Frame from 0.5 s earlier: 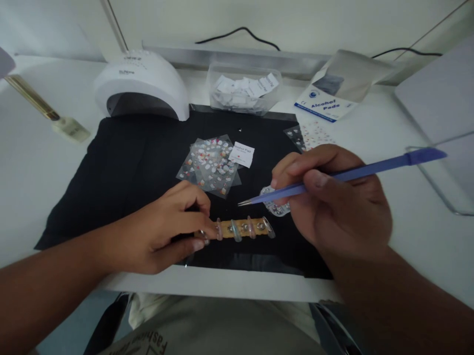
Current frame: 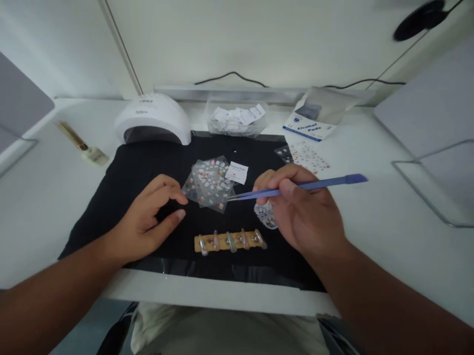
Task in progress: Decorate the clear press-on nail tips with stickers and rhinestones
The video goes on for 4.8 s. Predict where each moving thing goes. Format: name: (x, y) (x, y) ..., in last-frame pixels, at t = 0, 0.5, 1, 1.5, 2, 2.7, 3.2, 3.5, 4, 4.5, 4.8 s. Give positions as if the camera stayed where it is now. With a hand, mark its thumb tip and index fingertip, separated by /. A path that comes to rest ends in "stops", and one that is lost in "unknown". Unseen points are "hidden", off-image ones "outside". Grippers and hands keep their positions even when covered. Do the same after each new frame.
purple tweezers: (298, 187) (307, 172) (306, 178) (413, 230) (392, 210) (377, 214) (389, 231) (377, 231) (368, 226) (375, 214) (359, 219)
clear cartoon nail sticker sheet: (208, 185) (208, 185) (209, 184) (242, 176) (243, 188) (242, 192) (248, 203) (244, 205) (239, 197) (251, 187) (245, 185)
left hand: (177, 210)/(185, 208) (213, 192)/(203, 162) (208, 183)/(203, 154) (238, 183)/(217, 162) (230, 201)/(214, 179) (228, 206)/(220, 177) (217, 199)/(221, 186) (217, 202)/(218, 177) (221, 214)/(224, 174) (222, 216)/(228, 184) (221, 209)/(228, 184)
right hand: (276, 176)/(274, 190) (293, 156)/(286, 168) (294, 163)/(285, 174) (388, 224)/(345, 223) (376, 208)/(345, 202) (366, 217)/(326, 210) (363, 237)/(327, 222) (354, 234)/(320, 222) (350, 224)/(316, 216) (373, 210)/(332, 204) (350, 219)/(312, 212)

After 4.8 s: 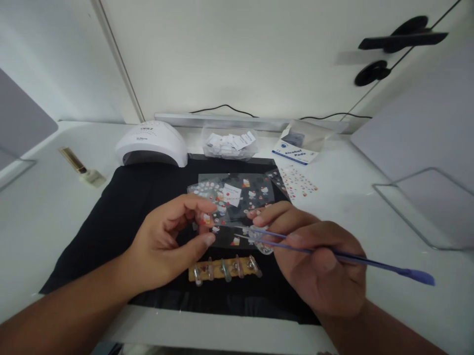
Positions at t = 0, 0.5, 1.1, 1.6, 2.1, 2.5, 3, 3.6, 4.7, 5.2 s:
purple tweezers: (326, 252) (319, 254) (324, 254) (333, 257) (333, 275) (312, 311) (319, 312) (321, 285) (321, 272) (323, 272)
clear cartoon nail sticker sheet: (235, 211) (241, 207) (244, 207) (238, 206) (235, 202) (241, 207) (242, 211) (240, 203) (235, 205) (234, 206)
left hand: (212, 234)/(218, 212) (216, 247)/(222, 208) (216, 247)/(227, 225) (214, 241)/(224, 215) (212, 238)/(223, 216) (214, 246)/(226, 230) (217, 251)/(229, 236) (219, 254)/(235, 235) (221, 245)/(227, 240) (221, 246)/(227, 244)
right hand: (320, 251)/(289, 244) (311, 253)/(279, 245) (315, 251)/(284, 243) (328, 262)/(292, 252) (321, 285)/(282, 272) outside/(278, 329) (320, 345)/(278, 319) (306, 293)/(274, 276) (301, 267)/(269, 268) (306, 274)/(273, 271)

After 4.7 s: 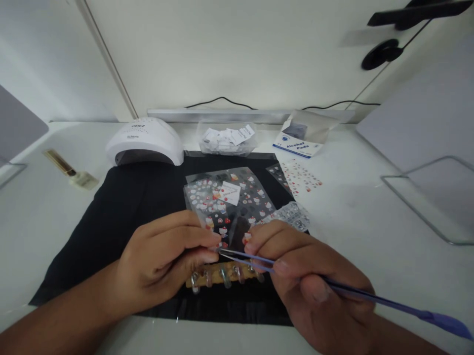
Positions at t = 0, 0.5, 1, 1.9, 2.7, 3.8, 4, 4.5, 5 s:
purple tweezers: (333, 288) (336, 288) (336, 289) (336, 289) (360, 315) (358, 285) (324, 273) (294, 263) (290, 259)
clear cartoon nail sticker sheet: (231, 205) (230, 207) (230, 206) (231, 205) (226, 200) (205, 206) stops
left hand: (216, 251)/(222, 245) (216, 253)/(223, 250) (215, 255)/(221, 249) (214, 259)/(225, 242) (201, 229)/(215, 232) (201, 249)/(206, 229) (221, 297)/(220, 262) (222, 279)/(214, 274) (219, 282)/(214, 275)
right hand: (309, 280)/(270, 282) (315, 288)/(275, 286) (311, 283)/(274, 275) (313, 287)/(276, 277) (327, 322)/(284, 310) (325, 280)/(300, 273) (292, 273)/(269, 268) (270, 267)/(246, 271) (266, 264)/(246, 269)

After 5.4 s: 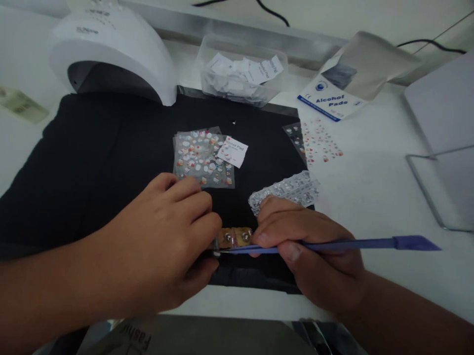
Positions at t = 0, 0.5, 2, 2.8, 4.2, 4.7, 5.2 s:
purple tweezers: (329, 247) (332, 246) (333, 246) (364, 232) (461, 203) (447, 195) (340, 168)
left hand: (214, 246)/(207, 241) (213, 268)/(206, 271) (213, 267)/(207, 277) (219, 253)/(210, 270) (200, 211)/(232, 214) (204, 176)/(201, 142) (202, 168)/(199, 145)
right hand: (283, 245)/(255, 247) (281, 242)/(254, 247) (277, 241)/(255, 246) (316, 230)/(284, 227) (422, 181)/(370, 188) (413, 169)/(376, 181) (328, 142)/(295, 155)

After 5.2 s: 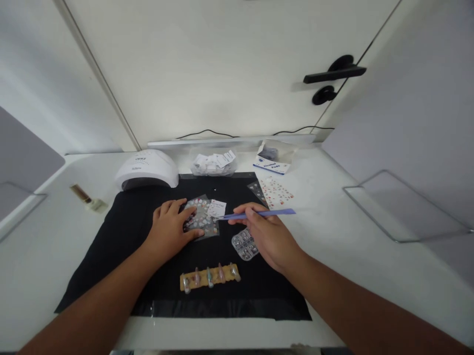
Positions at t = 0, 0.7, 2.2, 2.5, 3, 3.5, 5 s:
purple tweezers: (253, 215) (231, 209) (248, 216) (250, 217) (248, 221) (252, 217) (257, 219)
clear cartoon nail sticker sheet: (201, 219) (198, 217) (197, 208) (201, 209) (205, 213) (212, 208) (210, 209)
left hand: (195, 224)/(191, 208) (197, 226)/(196, 206) (186, 231)/(184, 203) (190, 234)/(188, 209) (191, 238)/(188, 209) (193, 248)/(196, 222) (192, 240)/(198, 236)
right hand: (242, 204)/(235, 211) (223, 200)/(215, 207) (252, 214)/(233, 213) (255, 214)/(234, 213) (250, 221)/(229, 216) (253, 217)/(232, 212) (255, 219)/(236, 213)

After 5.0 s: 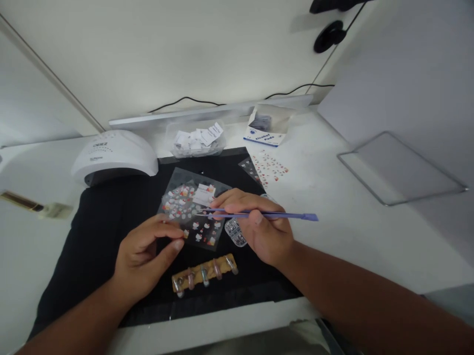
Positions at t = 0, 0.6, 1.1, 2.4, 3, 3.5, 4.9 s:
purple tweezers: (258, 215) (244, 227) (231, 235) (254, 252) (248, 240) (248, 238) (241, 232)
clear cartoon nail sticker sheet: (194, 208) (178, 210) (171, 208) (182, 211) (180, 213) stops
left hand: (180, 239)/(186, 235) (190, 236)/(187, 212) (184, 231)/(185, 211) (187, 239)/(190, 227) (183, 240)/(191, 238) (185, 242)/(191, 239) (185, 246)/(193, 244)
right hand: (255, 214)/(230, 210) (242, 225)/(216, 223) (233, 232)/(203, 231) (242, 262)/(210, 250) (238, 246)/(208, 245) (240, 244)/(210, 244) (238, 237)/(212, 242)

